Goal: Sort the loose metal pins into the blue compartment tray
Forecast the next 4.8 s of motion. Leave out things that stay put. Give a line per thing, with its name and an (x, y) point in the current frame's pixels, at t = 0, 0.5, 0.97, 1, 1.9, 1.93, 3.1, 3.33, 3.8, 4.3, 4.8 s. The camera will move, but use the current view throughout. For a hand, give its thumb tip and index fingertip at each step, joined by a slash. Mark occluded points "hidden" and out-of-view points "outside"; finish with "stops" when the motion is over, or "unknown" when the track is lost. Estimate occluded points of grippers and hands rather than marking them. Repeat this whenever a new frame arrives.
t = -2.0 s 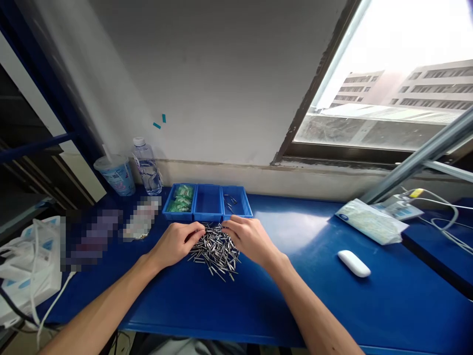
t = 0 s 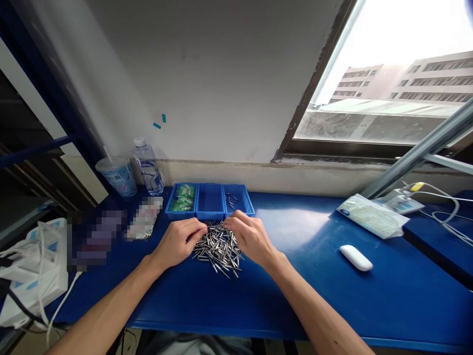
silver metal pin: (222, 226) (235, 208) hidden hidden hidden hidden hidden hidden hidden hidden hidden
silver metal pin: hidden hidden hidden hidden (213, 228) (213, 228) (212, 230) (222, 224) hidden hidden hidden
right hand: (231, 222)/(223, 229) (238, 209)/(237, 211) (232, 231)/(229, 234) (231, 231)/(229, 234) (215, 224)/(217, 228) (214, 225)/(216, 229) (216, 228)/(214, 236) (230, 223)/(222, 227) (234, 218)/(230, 222) (234, 236)/(231, 245) (227, 228)/(225, 232)

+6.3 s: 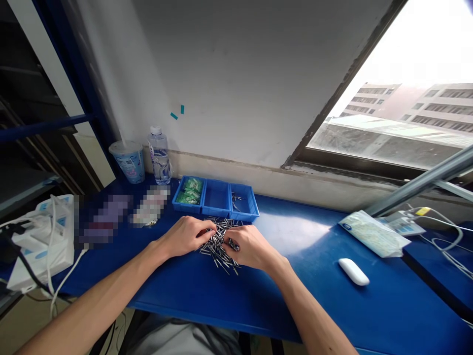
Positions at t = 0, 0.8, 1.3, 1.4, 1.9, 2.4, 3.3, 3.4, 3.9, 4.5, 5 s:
silver metal pin: hidden hidden hidden hidden (218, 230) (218, 227) (219, 227) (220, 226) (219, 226) (252, 191) hidden
right hand: (227, 245)/(227, 248) (226, 236)/(229, 240) (230, 228)/(229, 232) (230, 227)/(228, 231) (225, 227)/(221, 232) (222, 228)/(217, 230) (224, 228)/(220, 234) (228, 225)/(225, 233) (221, 225)/(227, 244) (263, 200)/(263, 190) (232, 225)/(230, 226)

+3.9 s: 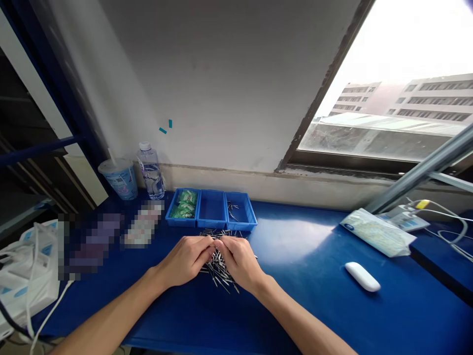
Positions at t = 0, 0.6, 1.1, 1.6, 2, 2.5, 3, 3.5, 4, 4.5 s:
silver metal pin: (214, 241) (246, 201) hidden hidden hidden hidden hidden hidden hidden hidden
left hand: (213, 248)/(210, 258) (206, 240)/(205, 247) (207, 240)/(209, 245) (207, 240)/(210, 244) (208, 240)/(211, 240) (207, 241)/(211, 238) (211, 245)/(210, 250) (210, 242)/(212, 246) stops
right hand: (216, 240)/(224, 260) (257, 210)/(256, 199) (229, 238)/(227, 238) (231, 238)/(229, 242) (230, 238)/(228, 241) (222, 238)/(220, 243) (218, 241)/(216, 251) (216, 241)/(213, 247) (215, 242)/(212, 245) (222, 239)/(212, 242)

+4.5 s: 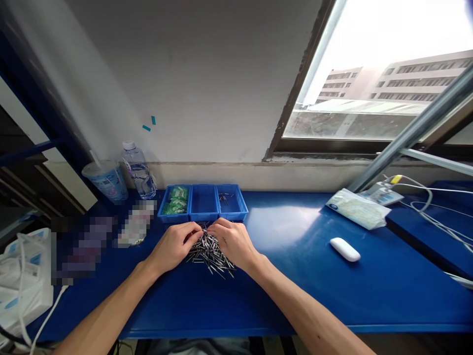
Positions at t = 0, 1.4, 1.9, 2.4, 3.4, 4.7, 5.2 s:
left hand: (203, 232)/(203, 238) (201, 232)/(204, 231) (203, 231)/(205, 233) (198, 224)/(199, 227) (204, 234)/(205, 235) stops
right hand: (215, 230)/(206, 234) (258, 203)/(251, 198) unknown

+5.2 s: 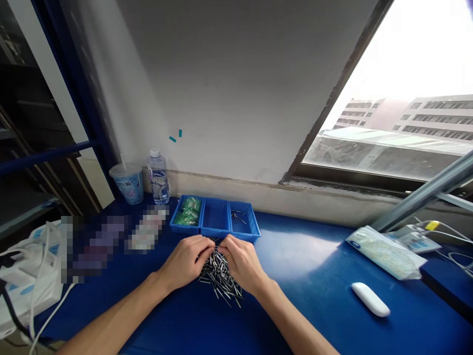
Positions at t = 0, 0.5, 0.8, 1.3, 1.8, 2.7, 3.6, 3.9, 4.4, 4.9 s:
silver metal pin: (217, 247) (229, 241) (246, 221) hidden hidden hidden hidden hidden hidden hidden
left hand: (213, 247)/(215, 255) (209, 239)/(210, 246) (208, 242)/(208, 247) (210, 244)/(209, 248) (210, 241)/(209, 244) (213, 248)/(213, 254) (214, 248)/(214, 255) (213, 246)/(213, 252) stops
right hand: (222, 244)/(222, 255) (240, 238)/(232, 244) (254, 221)/(252, 213) (224, 244)/(220, 243) (221, 248)/(220, 252) (218, 249)/(215, 255) (223, 247)/(220, 257) (225, 245)/(222, 254) (222, 244)/(220, 256) (223, 241)/(224, 254)

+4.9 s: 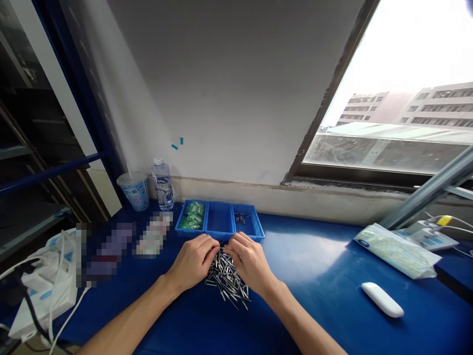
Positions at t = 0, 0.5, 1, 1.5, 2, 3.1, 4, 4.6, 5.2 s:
silver metal pin: (222, 248) (221, 248) (219, 248) (243, 229) hidden hidden hidden hidden hidden
left hand: (217, 246)/(220, 253) (216, 246)/(218, 253) (216, 246)/(219, 253) (207, 238)/(208, 244) (203, 246)/(209, 242) (217, 250)/(221, 251) (216, 252)/(218, 260) stops
right hand: (227, 244)/(229, 258) (225, 245)/(224, 256) (224, 245)/(221, 255) (249, 230)/(244, 235) (228, 250)/(224, 253) (222, 249)/(219, 253) (221, 251)/(217, 252) (224, 250)/(220, 255) (224, 249)/(221, 256)

